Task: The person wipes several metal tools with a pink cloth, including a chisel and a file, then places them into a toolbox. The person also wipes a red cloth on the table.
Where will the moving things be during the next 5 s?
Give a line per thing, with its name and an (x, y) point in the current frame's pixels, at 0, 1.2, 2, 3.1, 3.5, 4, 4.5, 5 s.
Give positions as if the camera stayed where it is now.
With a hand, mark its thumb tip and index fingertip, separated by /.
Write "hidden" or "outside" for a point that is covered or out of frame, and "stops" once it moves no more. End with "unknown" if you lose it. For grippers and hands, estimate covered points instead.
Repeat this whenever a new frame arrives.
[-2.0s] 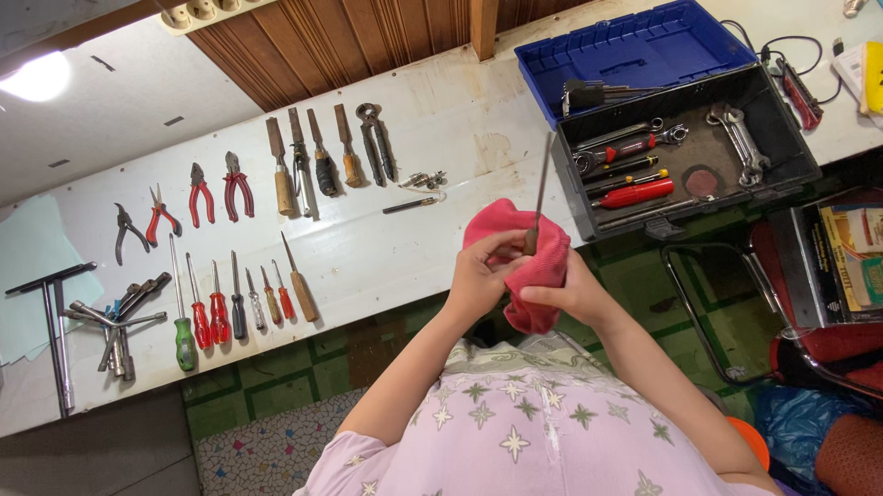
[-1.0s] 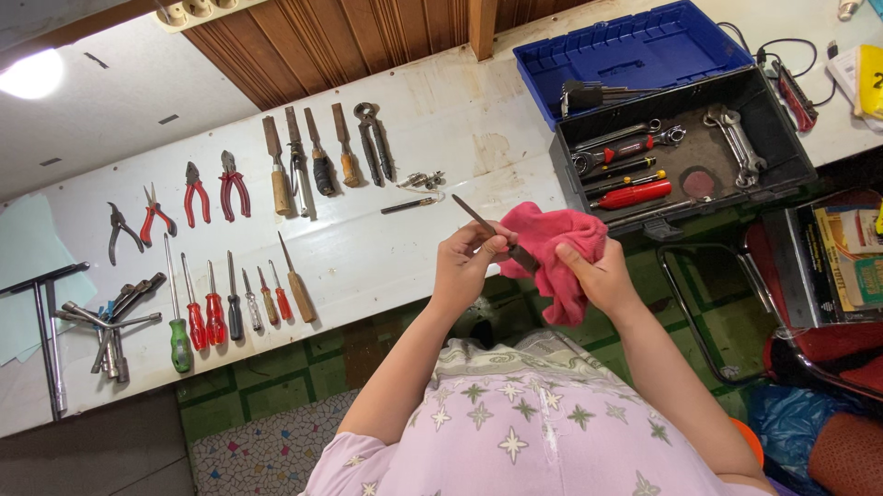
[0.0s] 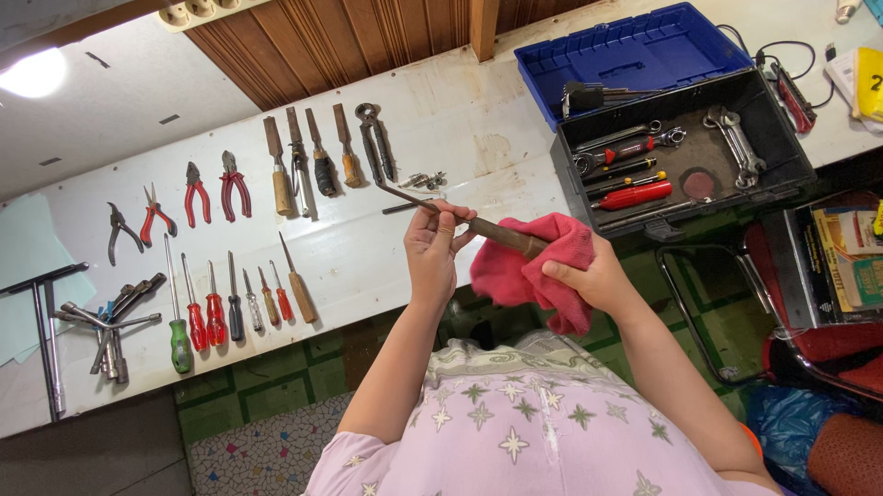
pink cloth: (538, 269) (542, 256) (539, 261) (547, 266) (552, 266) (613, 226) (558, 266) (552, 260)
thin file with dark wooden handle: (462, 220) (467, 207) (490, 215) (577, 216) (593, 214) (546, 245) (524, 256) (544, 234)
left hand: (448, 211)/(452, 208) (497, 237)/(475, 191) (518, 251)/(508, 228) (530, 278)/(541, 248) (534, 272)/(537, 243) (517, 277)/(515, 253) (505, 273)/(512, 246) (509, 261)/(511, 238)
right hand: (545, 266)/(547, 232) (532, 292)/(543, 216) (523, 291)/(537, 220) (545, 241)/(545, 236) (556, 232)/(552, 231) (658, 187)/(652, 180) (567, 236)/(567, 223) (591, 252)/(573, 225)

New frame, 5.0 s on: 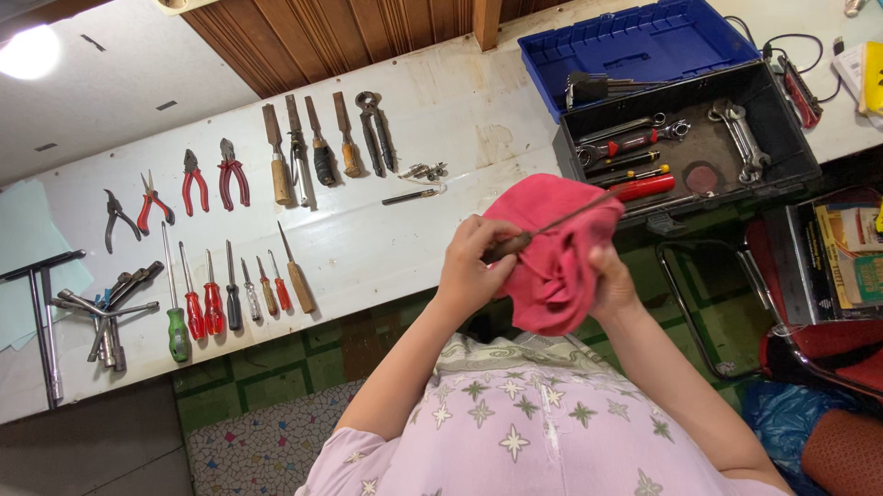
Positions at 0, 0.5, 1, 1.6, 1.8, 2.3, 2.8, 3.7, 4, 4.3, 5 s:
pink cloth: (552, 255) (612, 217) (553, 255) (556, 231) (536, 262) (544, 270) (530, 262) (512, 228) (505, 228) (511, 217) (511, 217)
thin file with dark wooden handle: (545, 229) (518, 226) (527, 253) (529, 215) (535, 220) (498, 227) (478, 225) (451, 212) (452, 202) (492, 203) (655, 169)
left hand: (509, 255)/(512, 232) (491, 251)/(490, 232) (527, 266)/(525, 250) (520, 248)/(521, 234) (523, 254)/(532, 240) (515, 232)/(516, 229) (480, 220)/(481, 218) (439, 209)/(437, 205) (434, 195)/(432, 189) (479, 197)/(476, 191) (545, 207)/(536, 167)
right hand: (592, 247)/(574, 220) (663, 188)/(640, 172) (569, 220)/(565, 211) (590, 234)/(560, 212) (520, 275)/(529, 227) (527, 265)/(533, 250) (522, 291)/(513, 239) (526, 197)/(542, 190) (540, 190)/(549, 180) (539, 224)/(545, 192) (700, 186)/(702, 166)

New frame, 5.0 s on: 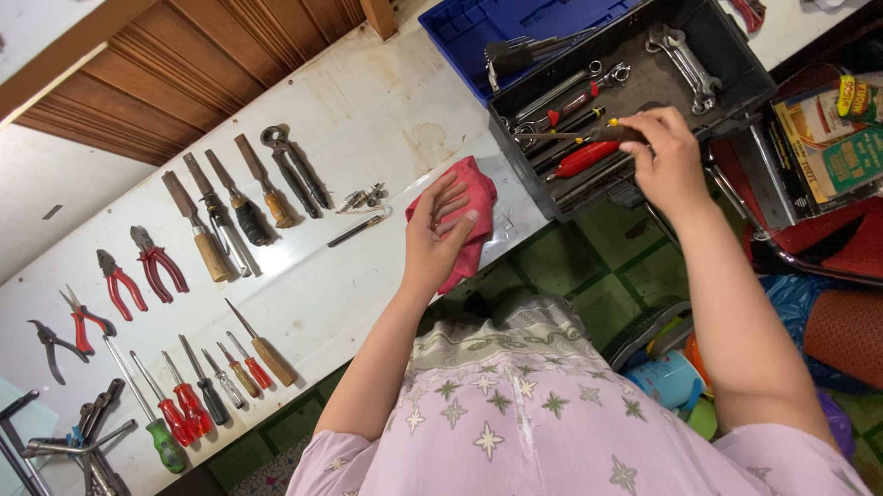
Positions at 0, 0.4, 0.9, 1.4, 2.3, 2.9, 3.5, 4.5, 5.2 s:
pink cloth: (465, 214) (465, 214) (465, 214) (465, 214) (465, 214) (445, 195) (455, 195) (471, 197) (468, 184)
thin file with dark wooden handle: (579, 135) (623, 151) (601, 171) (590, 152) stops
flat chisel with orange wooden handle: (263, 180) (263, 180) (263, 180) (263, 180) (263, 180) (264, 182) (342, 213) (450, 264) (445, 254)
left hand: (473, 215)/(453, 175) (476, 223)/(463, 195) (489, 233)/(478, 210) (449, 243)/(433, 217) (289, 215)/(262, 194) (286, 207)/(271, 202) (363, 273)/(365, 245) (442, 286)/(442, 288) (435, 282)/(441, 279)
right hand: (627, 143)/(623, 122) (667, 132)/(655, 119) (643, 152)/(628, 145) (587, 142)/(564, 136) (385, 257)/(364, 229) (425, 223)/(412, 182) (458, 203)/(465, 169) (445, 216)/(466, 196) (440, 206)/(459, 186)

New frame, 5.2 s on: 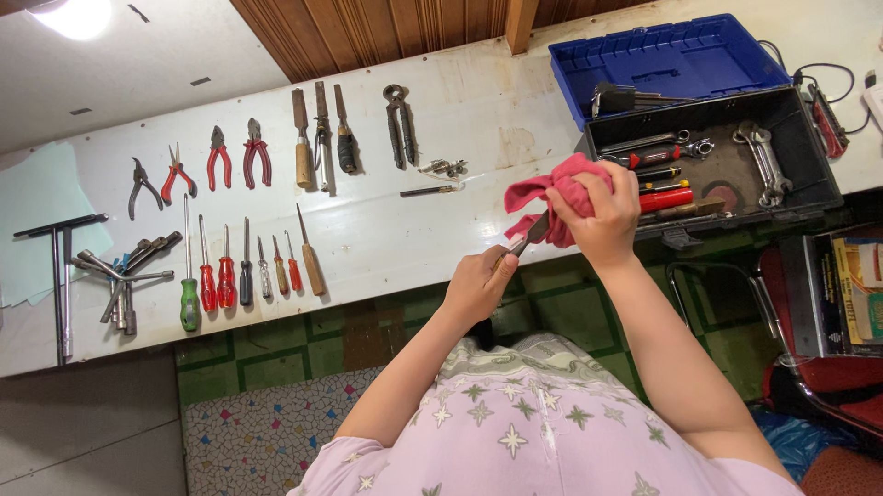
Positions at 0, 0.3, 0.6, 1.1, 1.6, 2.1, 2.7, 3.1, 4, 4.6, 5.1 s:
pink cloth: (559, 196) (510, 234) (542, 210) (510, 229) (506, 226) (596, 182) (549, 213) (601, 183) (524, 225) (515, 225) (558, 198)
flat chisel with orange wooden handle: (524, 241) (524, 224) (518, 244) (526, 225) (521, 223) (524, 232) (518, 268) (538, 248) (536, 221) (526, 222) (520, 243)
left hand: (515, 256)/(510, 263) (508, 248)/(501, 266) (514, 255)/(504, 260) (512, 252)/(500, 265) (510, 269)/(497, 252) (511, 268)/(498, 253) (528, 271)/(531, 263) (516, 272)/(527, 271) (506, 254)/(508, 260) (500, 252)/(495, 260) (501, 256)/(507, 260)
right hand: (547, 192)/(573, 180) (500, 253)/(515, 233) (531, 208)/(553, 195) (504, 238)/(519, 221) (498, 237)/(511, 220) (606, 160)/(629, 153) (526, 244)/(547, 218) (610, 171)/(634, 158) (502, 241)/(514, 220) (503, 245)/(514, 219) (539, 197)/(554, 178)

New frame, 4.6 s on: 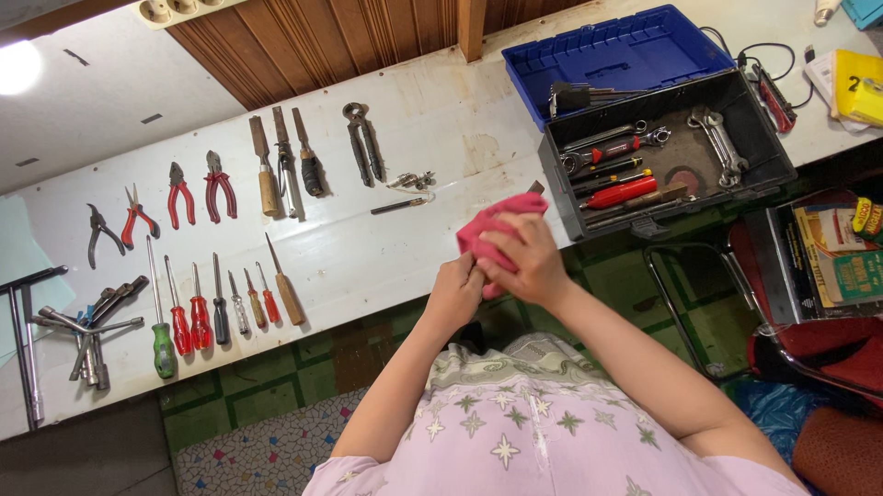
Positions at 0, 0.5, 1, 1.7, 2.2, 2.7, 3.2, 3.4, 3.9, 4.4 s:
pink cloth: (494, 231) (533, 201) (526, 217) (543, 220) (524, 270) (558, 246) (529, 267) (564, 230) (524, 274) (597, 208)
flat chisel with orange wooden handle: (505, 227) (501, 249) (497, 247) (507, 246) (541, 222) (519, 259) (539, 230) (521, 252) (547, 237) (522, 232)
left hand: (482, 263)/(478, 271) (483, 267)/(490, 270) (481, 264)/(487, 267) (488, 264)/(490, 271) (505, 255)/(512, 250) (513, 264)/(517, 273) (502, 266)/(492, 225) (503, 268)/(489, 224) (506, 273)/(492, 212) (492, 264)/(462, 213)
right hand: (483, 257)/(491, 231) (513, 205)/(526, 186) (506, 214)/(515, 193) (538, 203)/(547, 188) (585, 220)/(537, 215) (571, 200)/(573, 184) (532, 231)/(533, 205) (575, 199)/(576, 176) (523, 246)/(520, 219) (679, 177)/(632, 154)

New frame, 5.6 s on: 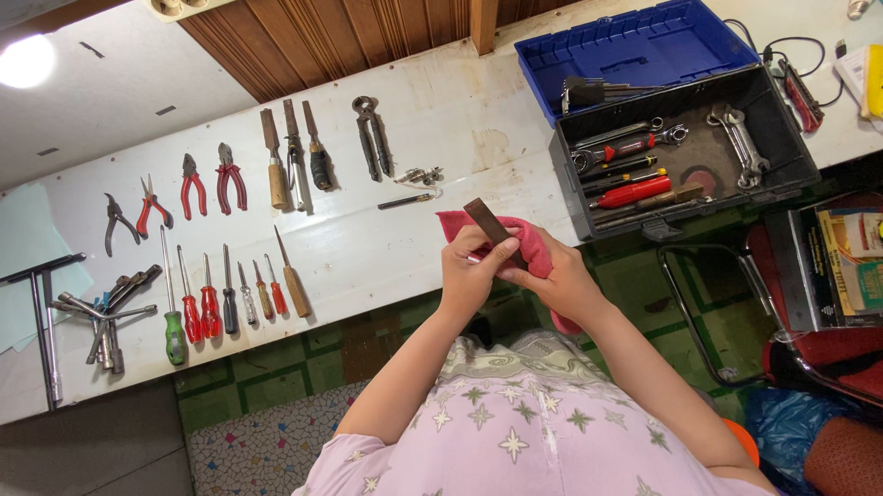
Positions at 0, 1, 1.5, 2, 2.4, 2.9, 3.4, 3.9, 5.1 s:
pink cloth: (528, 248) (522, 287) (539, 262) (528, 267) (540, 262) (535, 268) (505, 276) (525, 262) (518, 263)
flat chisel with orange wooden handle: (502, 238) (487, 238) (503, 257) (486, 246) (491, 255) (497, 256) (466, 232) (489, 256) (462, 243)
left hand: (515, 243)/(514, 232) (494, 245)/(498, 241) (504, 253)/(504, 243) (477, 240)/(479, 234) (488, 249)/(485, 241) (502, 250)/(500, 247) (466, 227)/(471, 225) (492, 254)/(491, 244) (470, 242)/(471, 237)
right hand: (502, 273)/(512, 227) (508, 313)/(499, 233) (550, 246)/(540, 245) (513, 292)/(516, 258) (529, 273)/(519, 245) (518, 246)/(515, 238) (507, 325)/(496, 256) (533, 236)/(519, 243) (509, 312)/(499, 258)

